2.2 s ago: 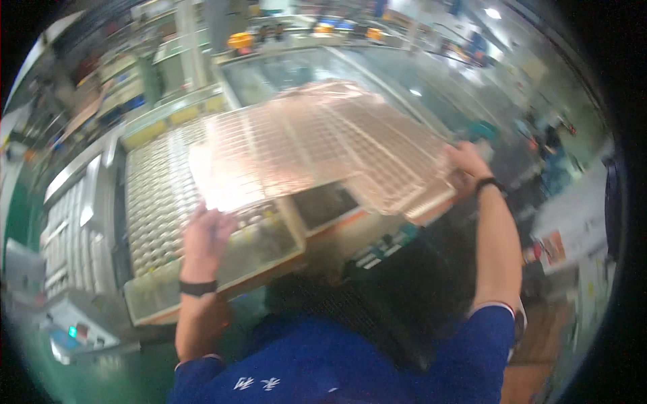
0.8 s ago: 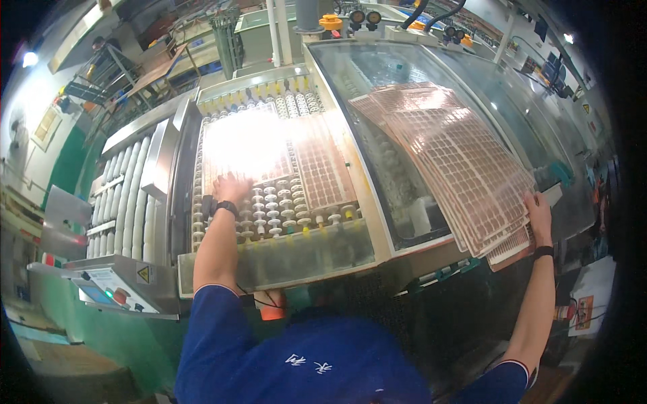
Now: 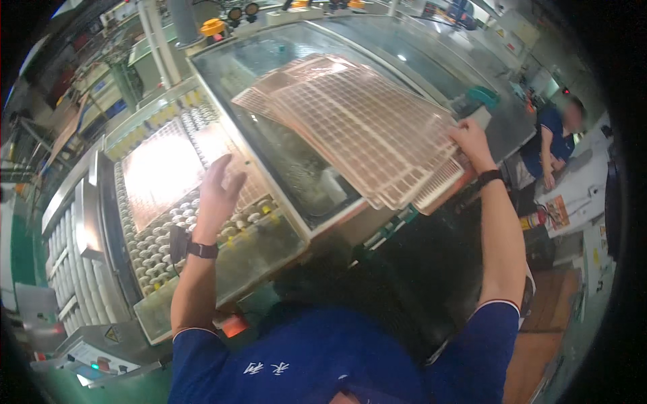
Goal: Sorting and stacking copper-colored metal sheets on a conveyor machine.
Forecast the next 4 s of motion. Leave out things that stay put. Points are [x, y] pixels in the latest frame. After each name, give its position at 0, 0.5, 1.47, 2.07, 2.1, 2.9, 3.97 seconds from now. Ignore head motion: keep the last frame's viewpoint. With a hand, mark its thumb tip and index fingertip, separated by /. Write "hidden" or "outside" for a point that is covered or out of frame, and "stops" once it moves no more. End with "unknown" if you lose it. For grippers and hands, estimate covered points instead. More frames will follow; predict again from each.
copper grid sheet: [164, 172] [164, 172] [164, 172] [164, 172] [164, 172] [164, 172] [188, 154]
copper grid sheet: [364, 126] [359, 120] [349, 112] [324, 119] [325, 117] [297, 118] [297, 118]
copper grid sheet: hidden hidden [459, 177] [459, 177] [459, 177] [461, 173] [373, 172]
left hand: [242, 176]/[229, 157] [347, 188]/[356, 172] [299, 159]/[301, 150] [317, 205]/[320, 179] [332, 205]/[337, 178] [363, 208]/[372, 203] [213, 181]/[205, 179]
right hand: [452, 130]/[460, 127] [437, 138]/[441, 140] [458, 125]/[454, 130] [458, 140]/[452, 131] [459, 141]/[453, 131] [465, 125]/[455, 125] [452, 136]/[451, 134]

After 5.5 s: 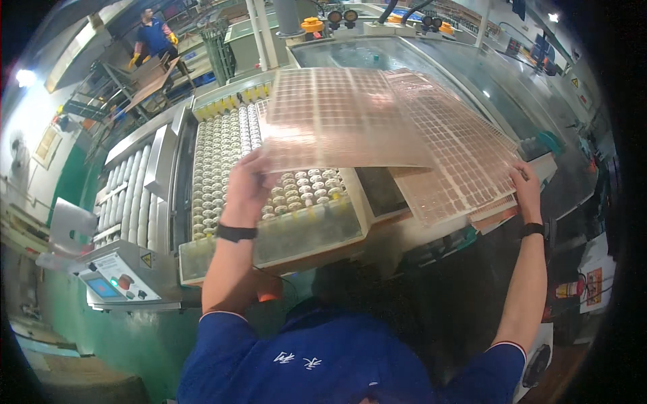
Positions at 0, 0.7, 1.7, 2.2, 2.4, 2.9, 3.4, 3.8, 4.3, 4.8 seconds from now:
copper grid sheet: [339, 118] [232, 176] [244, 166] [266, 167] [266, 167] [266, 167] [266, 167] [266, 167] [266, 167] hidden
copper grid sheet: [450, 151] [450, 151] [450, 151] [487, 165] [498, 167] [449, 144] [444, 151] [423, 140] [408, 138] [418, 151]
left hand: [262, 160]/[266, 147] [192, 220]/[194, 222] [257, 204]/[239, 193] [402, 225]/[419, 204] [401, 208]/[412, 199] [328, 173]/[338, 165] [346, 201]/[348, 183] [362, 207]/[358, 180] [357, 208]/[337, 175] [323, 189]/[319, 173]
right hand: [512, 168]/[512, 166] [516, 169]/[516, 166] [513, 168]/[512, 165] [518, 159]/[512, 163] [523, 159]/[516, 160] [507, 163]/[513, 158] [503, 163]/[508, 157] [509, 164]/[514, 158] [509, 165]/[514, 160] [493, 157]/[495, 158]

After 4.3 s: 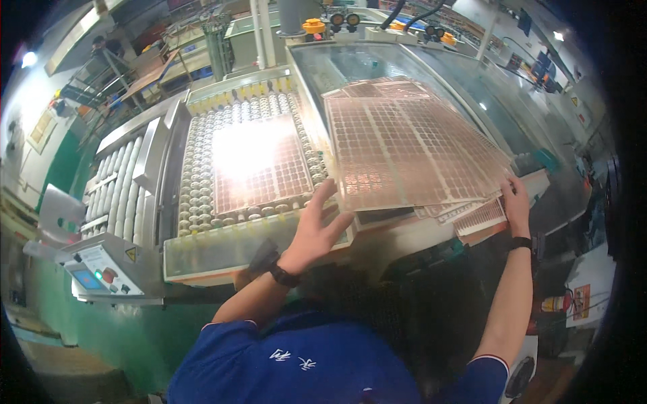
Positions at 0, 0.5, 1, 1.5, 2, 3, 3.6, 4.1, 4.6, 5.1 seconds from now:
copper grid sheet: [407, 149] [389, 151] [402, 106] [435, 116] [414, 92] [418, 103] [433, 121] [428, 116] [419, 143] [385, 136]
left hand: [349, 215]/[331, 180] [316, 193]/[314, 176] [303, 154]/[300, 149] [426, 146]/[423, 139] [473, 133]/[469, 129] [476, 140]/[473, 139] [327, 170]/[325, 166] [298, 173]/[295, 165] [308, 164]/[307, 162] [312, 164]/[315, 155]
right hand: [504, 183]/[509, 178] [489, 174]/[491, 175] [485, 156]/[488, 157] [468, 343]/[475, 346] outside outside outside [474, 324]/[482, 319] [495, 178]/[501, 173] [505, 183]/[510, 178]

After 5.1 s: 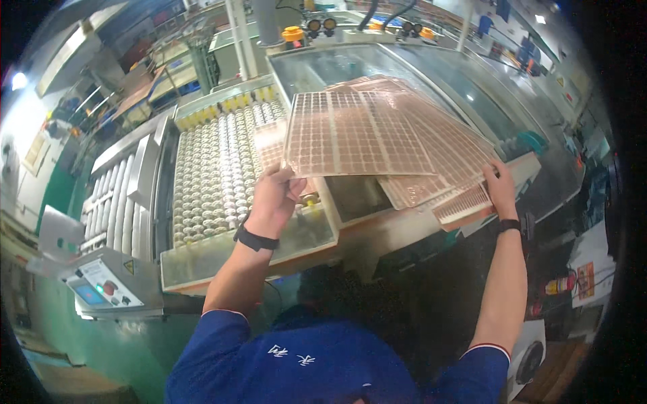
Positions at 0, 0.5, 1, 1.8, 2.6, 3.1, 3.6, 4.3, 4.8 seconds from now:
copper grid sheet: [354, 133] [210, 144] [228, 161] [235, 145] [286, 140] stops
copper grid sheet: [445, 151] [445, 151] [445, 151] [445, 151] [408, 144] [406, 123] [382, 137] stops
copper grid sheet: hidden hidden hidden hidden hidden [467, 179] [467, 179] [452, 171] [440, 166]
left hand: [287, 168]/[290, 160] [173, 187]/[173, 178] [190, 194]/[184, 193] [233, 172]/[217, 166] [401, 204]/[407, 182] [331, 149]/[342, 143] [367, 203]/[377, 186] [386, 196]/[398, 187] [405, 216]/[410, 198]

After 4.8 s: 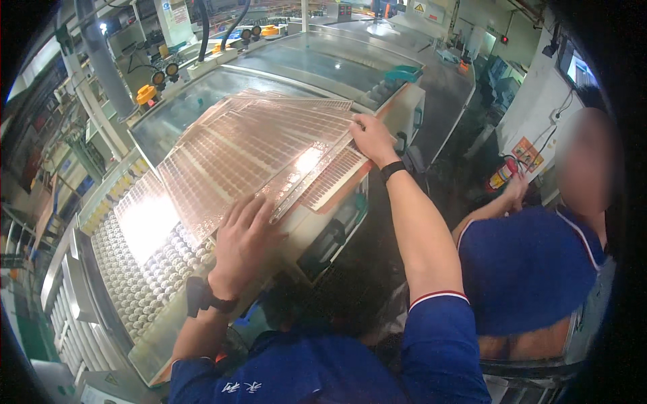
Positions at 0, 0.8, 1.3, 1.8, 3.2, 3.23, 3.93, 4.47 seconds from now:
copper grid sheet: [227, 167] [227, 167] [227, 167] [210, 168] [207, 165] [207, 162] [113, 248] [144, 258]
copper grid sheet: [293, 157] [293, 141] stops
copper grid sheet: [313, 170] [298, 172] [287, 178] [281, 188] stops
left hand: [278, 223]/[271, 206] [231, 223]/[233, 213] [234, 240]/[228, 221] [157, 232]/[148, 224] [161, 229]/[161, 223] [161, 228]/[161, 222] [106, 314]/[101, 307] [137, 315]/[139, 316]
right hand: [355, 123]/[356, 120] [346, 126]/[350, 124] [347, 125]/[348, 123] [347, 126]/[350, 122] [379, 147]/[381, 142] [379, 147]/[381, 142] [353, 125]/[358, 116] [356, 122]/[361, 116]

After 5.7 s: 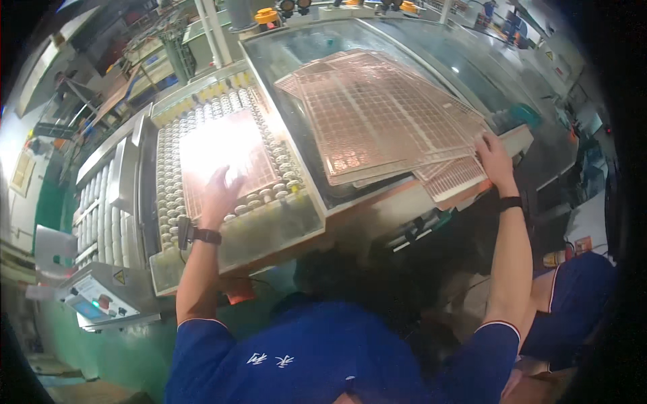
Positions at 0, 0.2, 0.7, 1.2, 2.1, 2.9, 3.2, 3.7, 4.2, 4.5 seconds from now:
copper grid sheet: [384, 121] [381, 117] [378, 115] [380, 108] [324, 113] [333, 124] [318, 121] [309, 114] [284, 112] [216, 111]
left hand: [236, 184]/[223, 170] [323, 175]/[318, 145] [332, 179]/[328, 143] [322, 151]/[324, 147] [249, 170]/[252, 161] [255, 170]/[262, 166] [251, 170]/[250, 165] [241, 162]/[251, 161] [208, 158]/[213, 155] [155, 181]/[158, 177]
right hand: [478, 139]/[482, 134] [478, 140]/[481, 135] [476, 138]/[482, 134] [465, 145]/[478, 139] [473, 144]/[480, 133] [473, 153]/[471, 147] [460, 143]/[473, 132] [460, 138]/[473, 128] [459, 137]/[470, 130] [477, 151]/[480, 144]

